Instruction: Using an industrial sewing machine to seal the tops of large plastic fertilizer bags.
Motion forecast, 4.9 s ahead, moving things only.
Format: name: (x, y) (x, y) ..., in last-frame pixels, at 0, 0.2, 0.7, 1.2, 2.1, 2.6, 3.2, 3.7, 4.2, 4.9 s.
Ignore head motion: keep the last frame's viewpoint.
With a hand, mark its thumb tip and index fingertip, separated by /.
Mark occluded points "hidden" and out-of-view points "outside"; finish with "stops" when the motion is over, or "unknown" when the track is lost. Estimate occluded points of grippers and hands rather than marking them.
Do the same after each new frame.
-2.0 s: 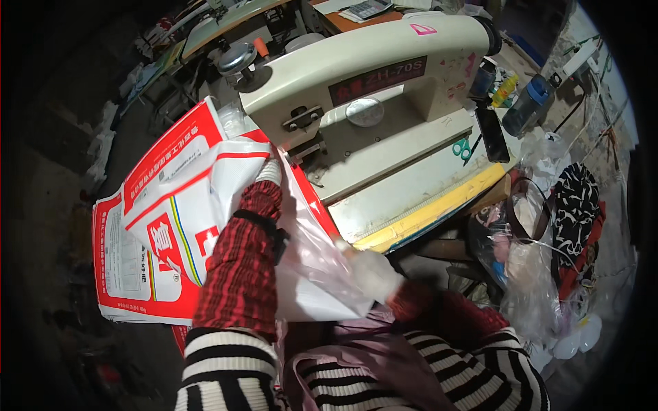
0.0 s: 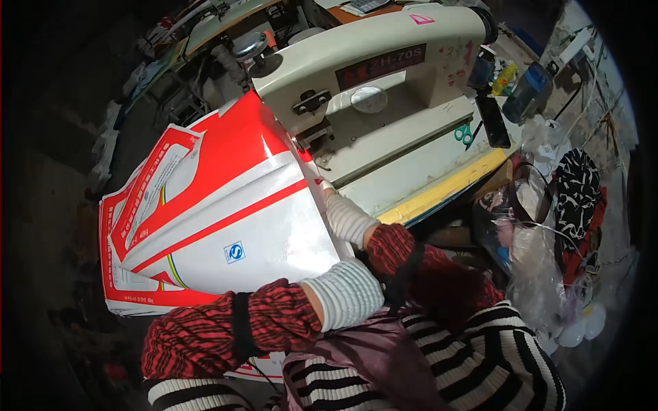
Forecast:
red and white LUXI fertilizer bag: (228, 206) (220, 203) (217, 212) (221, 209) (212, 189) (213, 200) (212, 190) (215, 191) (208, 183) (212, 162)
left hand: (366, 297)/(361, 293) (342, 299)/(335, 296) (357, 294)/(353, 291) (362, 286)/(358, 280) (287, 215)/(287, 211) (294, 245)/(278, 219) (319, 228)/(310, 223) (333, 249)/(331, 233) (338, 276)/(334, 260) (279, 168)/(274, 166)
right hand: (322, 198)/(324, 193) (325, 217)/(328, 212) (333, 218)/(329, 189) (326, 216)/(325, 192) (323, 225)/(328, 190) (323, 256)/(320, 253) (324, 268)/(320, 254) (336, 231)/(331, 229) (332, 233)/(335, 231) (323, 207)/(326, 214)

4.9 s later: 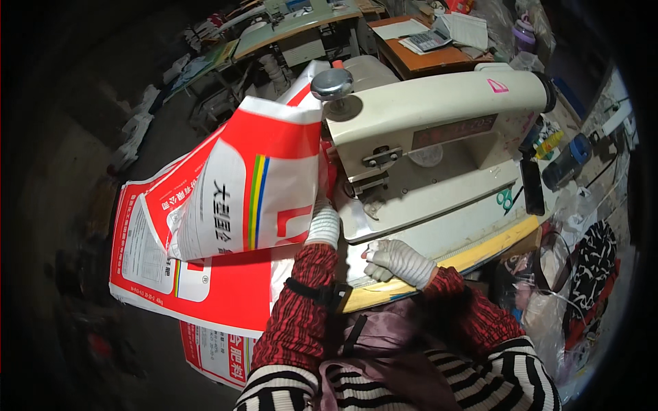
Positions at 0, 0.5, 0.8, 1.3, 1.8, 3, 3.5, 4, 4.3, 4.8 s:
red and white LUXI fertilizer bag: (252, 185) (239, 255) (249, 274) (229, 257) (168, 286) (207, 297) (191, 319) (223, 376) (236, 354) (236, 354)
left hand: (320, 203)/(315, 199) (309, 336)/(304, 333) (168, 321)/(177, 301) (97, 206)/(100, 200) (122, 331)/(130, 320) (204, 374)/(202, 367) (270, 402)/(274, 402) outside (311, 409)/outside (233, 358)/(231, 355)
right hand: (363, 255)/(363, 261) (306, 227)/(295, 220) (309, 262)/(303, 247) (335, 274)/(329, 266) (270, 334)/(258, 303) (317, 255)/(317, 251) (296, 288)/(298, 288) (283, 344)/(287, 344) (285, 332)/(290, 334) (263, 362)/(251, 341)

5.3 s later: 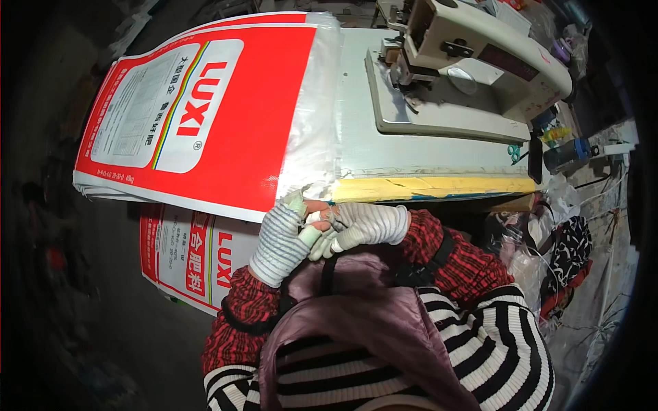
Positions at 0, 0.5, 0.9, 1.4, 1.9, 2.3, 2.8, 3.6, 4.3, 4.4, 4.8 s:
left hand: (326, 224)/(321, 210) (376, 219)/(362, 181) (370, 210)/(357, 195) (355, 197)/(352, 195) (352, 189)/(353, 188) (351, 195)/(354, 189) (348, 200)/(351, 192) (359, 218)/(354, 205) (314, 119)/(299, 106) (310, 115)/(301, 113) (291, 107)/(291, 106)
right hand: (332, 251)/(307, 244) (395, 223)/(345, 200) (402, 201)/(344, 203) (407, 175)/(337, 179) (403, 185)/(337, 171) (407, 185)/(343, 184) (383, 201)/(332, 177) (359, 241)/(352, 233) (347, 139)/(340, 134) (345, 124)/(339, 118) (304, 116)/(301, 108)

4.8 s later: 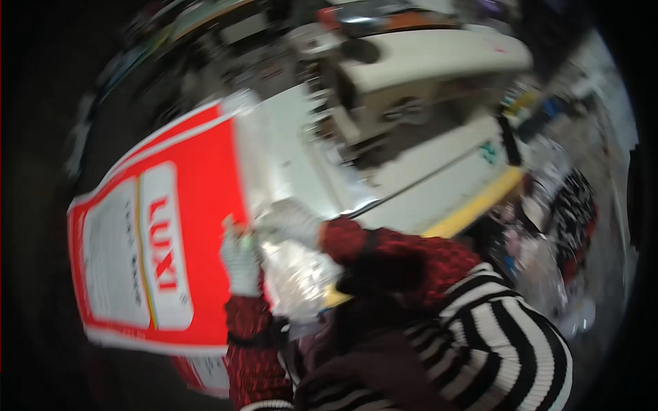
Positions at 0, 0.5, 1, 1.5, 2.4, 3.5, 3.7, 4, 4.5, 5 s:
red and white LUXI fertilizer bag: (159, 241) (177, 247) (200, 286) (192, 301) (181, 329) (182, 355) (183, 358) (196, 339) (222, 260) (254, 255)
left hand: (247, 229)/(246, 226) (192, 278)/(201, 280) (234, 382)/(214, 376) (210, 403)/(208, 398) outside outside outside unknown
right hand: (263, 239)/(256, 231) (312, 263)/(316, 255) (323, 211)/(328, 197) (349, 207)/(352, 186) (274, 261)/(264, 254) (353, 319)/(328, 321) (357, 313)/(334, 316) (357, 310)/(345, 313) (400, 303)/(384, 301) (439, 302)/(433, 281)

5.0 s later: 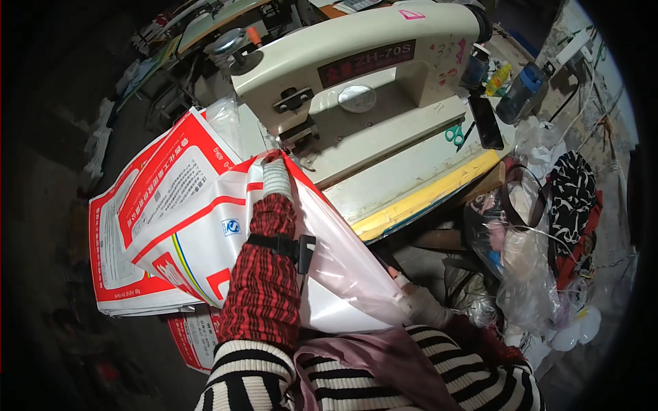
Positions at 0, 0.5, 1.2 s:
red and white LUXI fertilizer bag: (226, 231) (204, 193) (209, 221)
left hand: (291, 163)/(287, 166) (234, 203)/(232, 202) (306, 317)/(309, 287)
right hand: (390, 292)/(389, 270) (313, 212)/(311, 201) (314, 213)/(312, 183)

